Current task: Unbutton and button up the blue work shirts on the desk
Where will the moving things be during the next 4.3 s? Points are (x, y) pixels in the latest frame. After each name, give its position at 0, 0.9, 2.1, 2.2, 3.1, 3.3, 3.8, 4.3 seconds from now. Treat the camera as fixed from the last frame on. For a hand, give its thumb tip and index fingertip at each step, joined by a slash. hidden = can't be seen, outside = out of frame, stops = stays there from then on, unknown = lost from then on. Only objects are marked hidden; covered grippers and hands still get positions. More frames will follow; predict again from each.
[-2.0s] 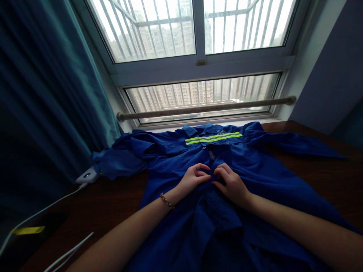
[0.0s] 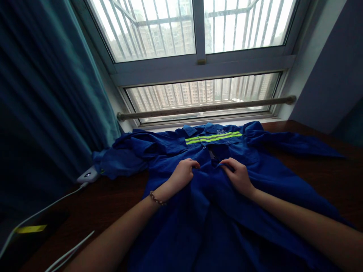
left hand: (193, 170)/(201, 170) (217, 182)/(207, 185) (215, 180)/(207, 183) (216, 180)/(207, 184) (209, 177)/(212, 175) (212, 182)/(214, 178) (206, 223)/(221, 181) (183, 171)/(179, 165)
right hand: (222, 166)/(220, 166) (221, 170)/(219, 165) (215, 191)/(210, 192) (215, 190)/(211, 194) (214, 186)/(207, 184) (215, 185)/(211, 187) (227, 164)/(226, 164) (228, 158)/(230, 160)

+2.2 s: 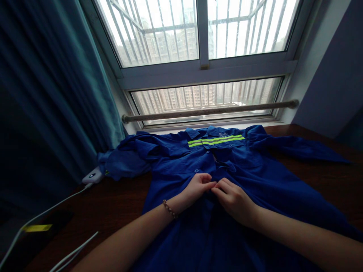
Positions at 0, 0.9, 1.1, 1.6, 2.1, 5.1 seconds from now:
blue work shirt with reflective stripes: (219, 193) (220, 192) (220, 192) (220, 191) (219, 187) (143, 151)
left hand: (219, 183)/(210, 187) (213, 180)/(214, 178) (215, 185)/(217, 181) (210, 226)/(224, 184) (186, 173)/(182, 167) (119, 138)/(98, 134)
right hand: (218, 193)/(214, 197) (217, 189)/(211, 186) (218, 188)/(214, 190) (230, 168)/(229, 167) (231, 161)/(233, 164) (249, 169)/(245, 169)

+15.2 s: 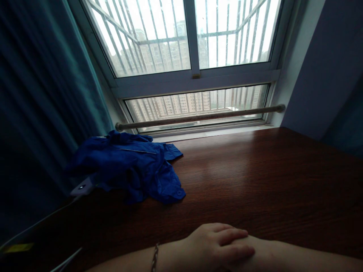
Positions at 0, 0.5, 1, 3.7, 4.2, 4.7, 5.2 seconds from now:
blue work shirt with reflective stripes: (133, 165) (133, 165) (133, 165) (133, 165) (133, 165) (132, 228) (128, 251)
left hand: outside/(252, 252) outside/(253, 252) outside/(252, 252) outside/(253, 253) (196, 197)/(192, 179) (229, 268)/(234, 259) outside

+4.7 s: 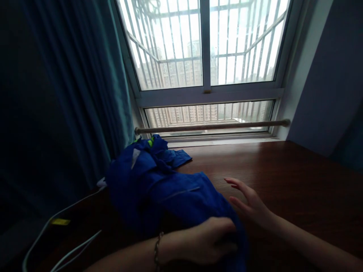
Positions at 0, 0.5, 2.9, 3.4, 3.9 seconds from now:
blue work shirt with reflective stripes: (167, 196) (168, 208) (193, 218) (192, 216) (206, 213)
left hand: (231, 245)/(235, 241) outside (126, 177)/(116, 173) (170, 146)/(177, 145) (193, 177)/(191, 170)
right hand: (232, 201)/(226, 182) (236, 210)/(229, 214) (236, 163)/(239, 164) (196, 196)/(188, 191) (228, 172)/(228, 165)

